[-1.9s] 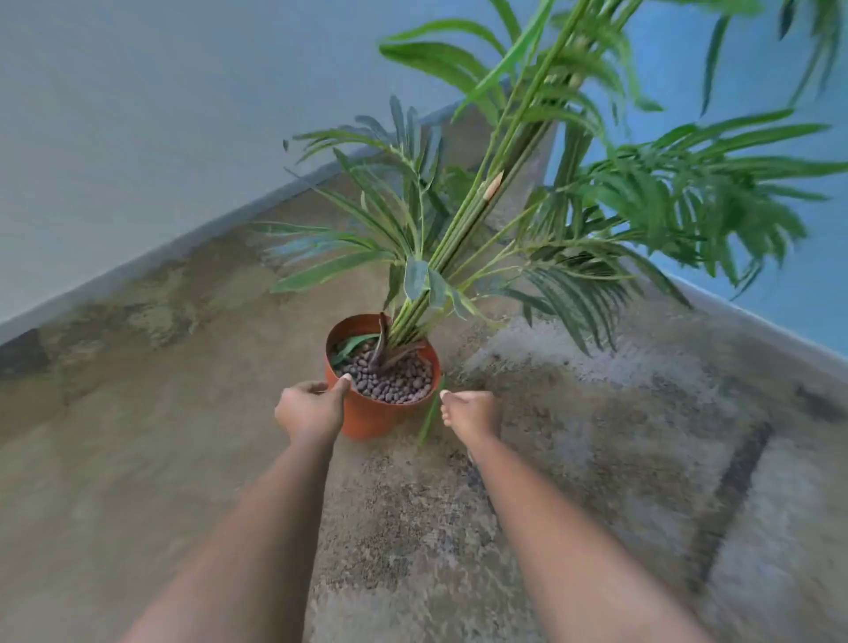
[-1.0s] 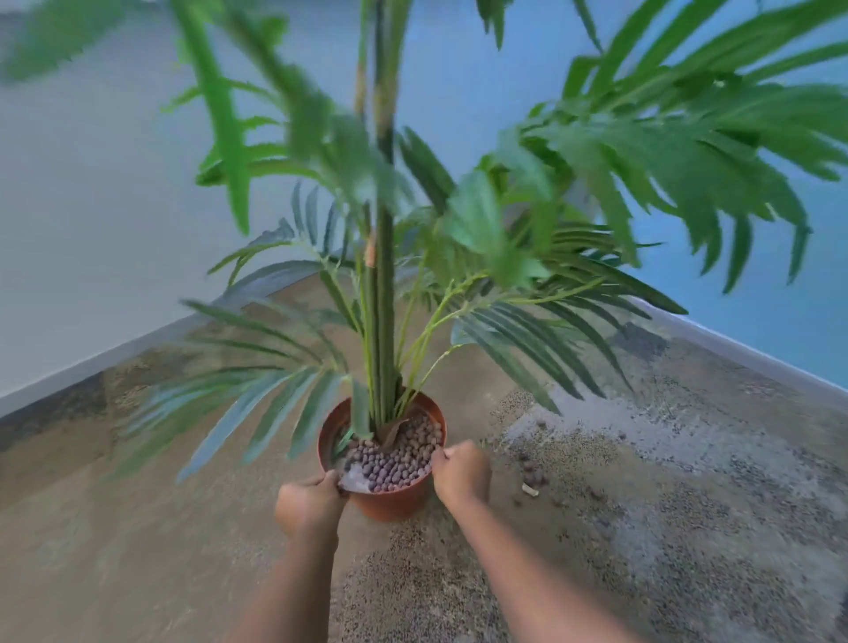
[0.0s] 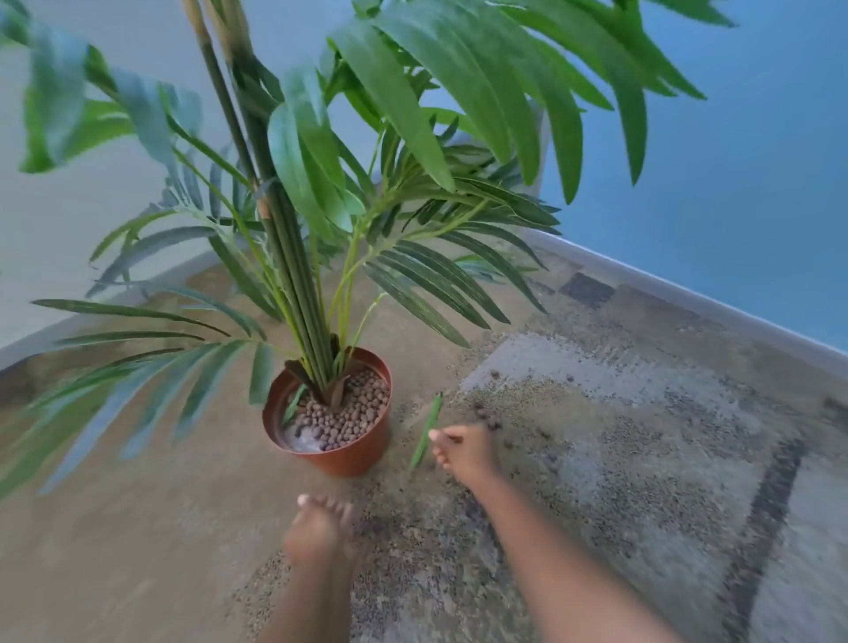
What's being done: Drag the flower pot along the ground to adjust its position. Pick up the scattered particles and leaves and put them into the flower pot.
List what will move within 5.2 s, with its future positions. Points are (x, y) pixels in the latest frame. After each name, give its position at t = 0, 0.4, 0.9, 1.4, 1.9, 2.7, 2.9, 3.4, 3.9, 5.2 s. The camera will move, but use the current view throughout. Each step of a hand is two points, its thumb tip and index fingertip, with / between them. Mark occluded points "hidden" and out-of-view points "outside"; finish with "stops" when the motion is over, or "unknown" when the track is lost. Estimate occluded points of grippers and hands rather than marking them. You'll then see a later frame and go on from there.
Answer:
long narrow green leaf: (427, 430) (427, 430) (427, 430) (427, 430) (427, 430) (442, 430) (443, 434) (446, 441) (355, 369) (411, 434)
handful of brown clay pebbles: (486, 418) (486, 418) (486, 418) (486, 418) (486, 418) (486, 418) (483, 419) (474, 430) (377, 364) hidden
left hand: (328, 502)/(343, 503) (461, 487)/(450, 481) (474, 479)/(474, 474) (365, 390)/(363, 386) (406, 407)/(401, 408) (447, 466)/(442, 463) (442, 480)/(438, 469) (435, 479)/(440, 472) (350, 410)/(354, 404) (473, 444)/(472, 415)
right hand: (440, 442)/(439, 447) (521, 494)/(524, 488) (509, 497)/(511, 484) (395, 384)/(400, 377) (455, 394)/(454, 395) (490, 443)/(496, 413) (485, 438)/(482, 409) (473, 430)/(472, 427) (372, 372)/(367, 362) (523, 442)/(521, 439)

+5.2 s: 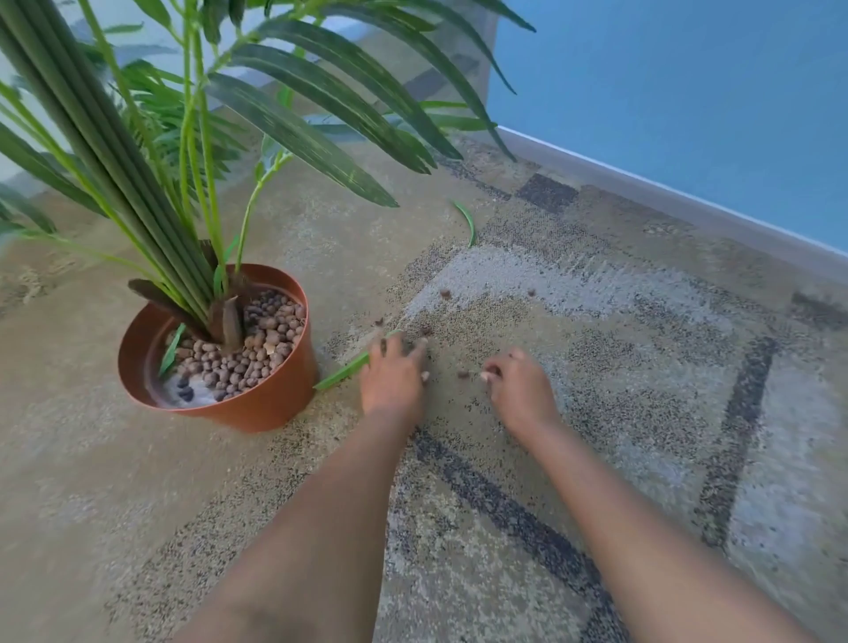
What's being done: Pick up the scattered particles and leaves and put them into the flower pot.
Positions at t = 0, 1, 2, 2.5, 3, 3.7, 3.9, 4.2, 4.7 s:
long narrow green leaf: (344, 371) (364, 353) (255, 315) (228, 360) (229, 378) (213, 351) stops
left hand: (423, 376)/(420, 342) (364, 384)/(359, 362) (225, 342)/(209, 336) (184, 373)/(184, 361) (84, 359)/(118, 363) (264, 296)/(272, 308) (424, 359)/(409, 347) (468, 406)/(459, 383) (452, 387)/(450, 386)
right hand: (482, 367)/(479, 365) (375, 352)/(373, 320) (340, 286)/(349, 311) (215, 328)/(246, 306) (234, 369)/(255, 345) (409, 309)/(403, 299) (500, 377)/(506, 364) (495, 389)/(486, 366) (532, 312)/(529, 313)

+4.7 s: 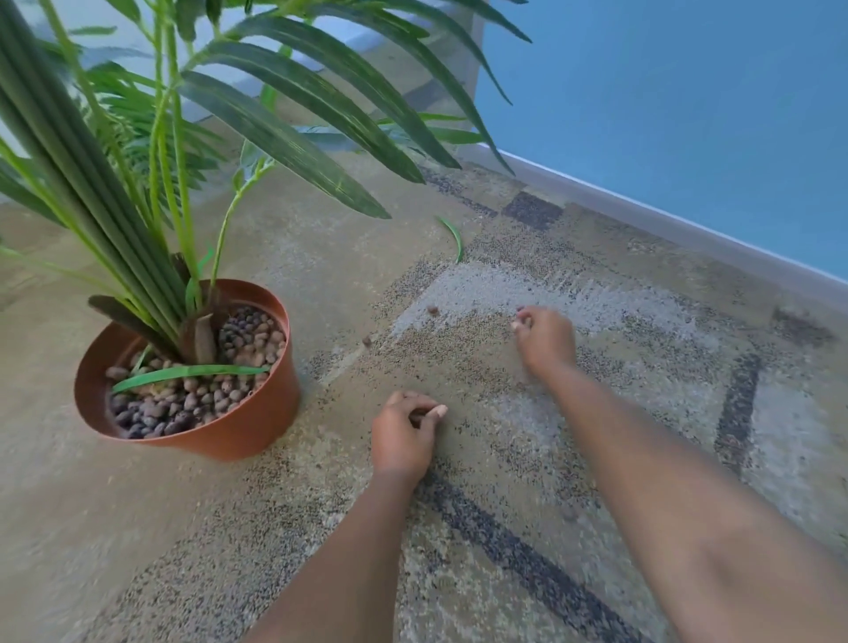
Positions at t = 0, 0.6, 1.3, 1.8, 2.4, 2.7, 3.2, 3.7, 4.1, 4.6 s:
curved green leaf: (454, 239) (454, 239) (454, 239) (454, 239) (454, 239) (454, 239) (454, 239) (436, 246) (445, 270) (171, 375)
left hand: (442, 408)/(440, 407) (387, 384)/(381, 378) (78, 375)/(59, 369) (145, 390)/(139, 373) (401, 430)/(397, 425) (406, 403)/(374, 392) (401, 411)/(360, 400) (396, 412)/(355, 390) (350, 366)/(343, 358) (167, 401)/(165, 407)
right hand: (522, 330)/(519, 330) (439, 298)/(434, 290) (413, 305)/(416, 301) (368, 335)/(363, 350) (253, 312)/(256, 296) (431, 309)/(425, 311) (440, 295)/(452, 277) (433, 279)/(455, 285) (424, 288)/(432, 279) (250, 348)/(241, 344)

